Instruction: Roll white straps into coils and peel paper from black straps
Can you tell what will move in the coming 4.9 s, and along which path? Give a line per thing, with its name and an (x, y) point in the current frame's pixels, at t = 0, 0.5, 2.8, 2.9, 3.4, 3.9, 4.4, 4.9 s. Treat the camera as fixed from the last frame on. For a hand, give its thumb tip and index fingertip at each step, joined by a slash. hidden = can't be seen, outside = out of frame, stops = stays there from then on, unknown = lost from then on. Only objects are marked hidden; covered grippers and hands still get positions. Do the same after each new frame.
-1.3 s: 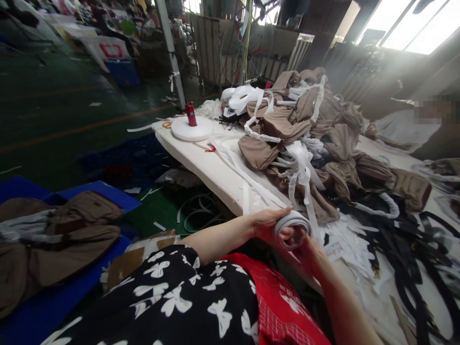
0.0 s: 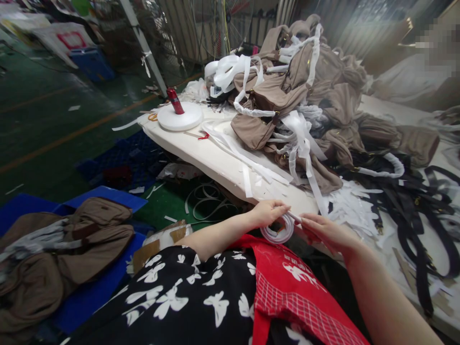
white strap coil: (277, 228) (279, 233) (301, 232) (303, 231) (290, 239) (271, 246) (280, 251) (285, 253)
short white paper strip: hidden hidden hidden (366, 224) (315, 239) (282, 231) (295, 244) (303, 241)
left hand: (291, 209)/(289, 215) (288, 211)/(292, 214) (309, 213)/(297, 222) (311, 211)/(301, 221) (301, 223)/(301, 228) (288, 229)/(286, 233) (299, 237)/(290, 241) (303, 240)/(297, 241)
right hand: (297, 220)/(296, 230) (286, 209)/(281, 217) unknown

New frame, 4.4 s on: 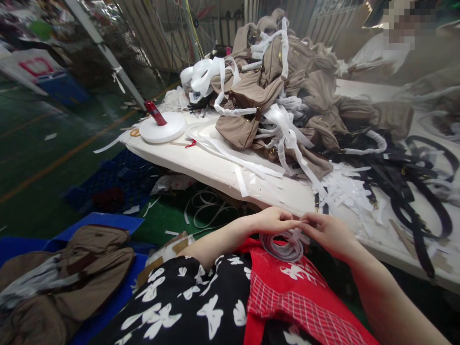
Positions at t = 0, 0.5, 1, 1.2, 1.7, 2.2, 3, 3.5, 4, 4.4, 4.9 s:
white strap coil: (282, 244) (287, 246) (285, 242) (283, 243) (282, 239) (285, 241) (280, 237) (278, 235) (407, 183) hidden hidden
short white paper strip: (295, 235) (303, 231) (297, 223) (292, 225) (293, 223) (294, 221) (289, 222) (285, 222) hidden hidden hidden
left hand: (298, 228)/(290, 233) (302, 230)/(297, 231) (298, 222)/(291, 227) (295, 221)/(289, 226) (291, 220)/(289, 219) (293, 221)/(291, 223) (283, 215)/(283, 222) (280, 208)/(283, 218) (276, 196)/(275, 204) (277, 209)/(273, 213) unknown
right hand: (298, 225)/(300, 232) (297, 220)/(292, 226) (299, 222)/(293, 218) (297, 223)/(292, 219) (298, 219)/(293, 216) (295, 217)/(290, 220) (298, 218)/(292, 218) (296, 222)/(290, 220) (422, 185)/(399, 193) (331, 206)/(331, 206) unknown

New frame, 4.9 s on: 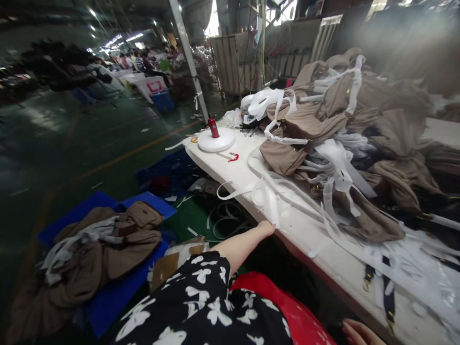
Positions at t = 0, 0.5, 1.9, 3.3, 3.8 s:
long white paper sleeve: hidden (310, 232) (332, 251) (319, 281) (305, 275)

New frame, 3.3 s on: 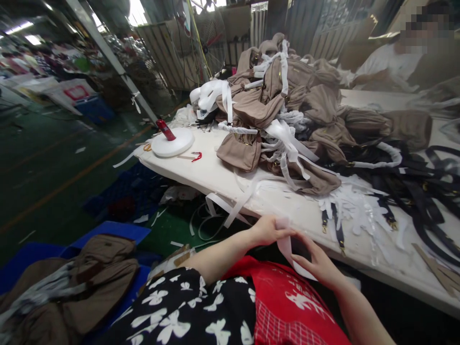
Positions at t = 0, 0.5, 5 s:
long white paper sleeve: (285, 241) (273, 241) (233, 256)
left hand: (294, 231)/(284, 233) (282, 228)/(275, 233) (240, 247)/(235, 242)
right hand: (292, 254)/(289, 237) (271, 248)/(268, 250) (274, 217)/(264, 213)

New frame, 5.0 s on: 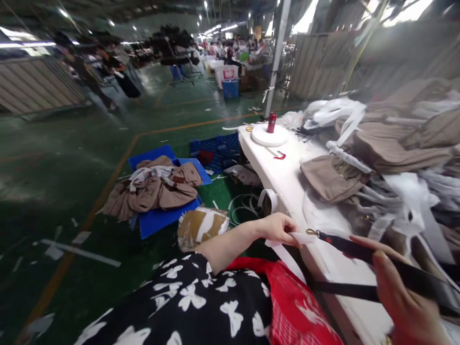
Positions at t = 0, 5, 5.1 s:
long white paper sleeve: (287, 249) (336, 273) (342, 273)
black strap with brass clips: (374, 259) (422, 302) (422, 303)
left hand: (302, 249)/(294, 242) (392, 302)/(359, 296) (385, 298)/(359, 294)

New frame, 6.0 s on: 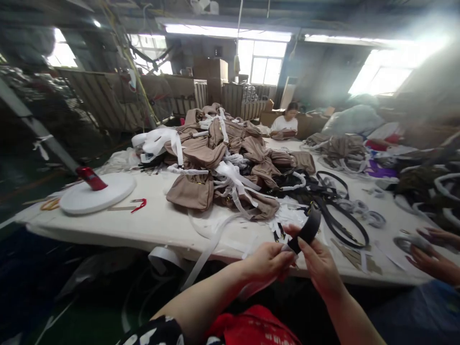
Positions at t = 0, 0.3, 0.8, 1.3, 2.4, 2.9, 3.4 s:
long white paper sleeve: (270, 268) (298, 282) (355, 273) (326, 258) (266, 262) (252, 247) (266, 250)
black strap with brass clips: (308, 230) (347, 257) (380, 261) (327, 246) (266, 262) (252, 247) (266, 246)
left hand: (296, 256)/(290, 269) (335, 273)/(322, 285) (377, 270)/(350, 279) (338, 234)/(340, 250) (263, 252)/(265, 267) (246, 238)/(247, 250) (252, 253)/(249, 265)
right hand: (301, 238)/(293, 225) (369, 235)/(350, 236) (403, 248)/(359, 243) (322, 258)/(311, 266) (285, 255)/(269, 245) (259, 253)/(250, 241) (284, 236)/(278, 244)

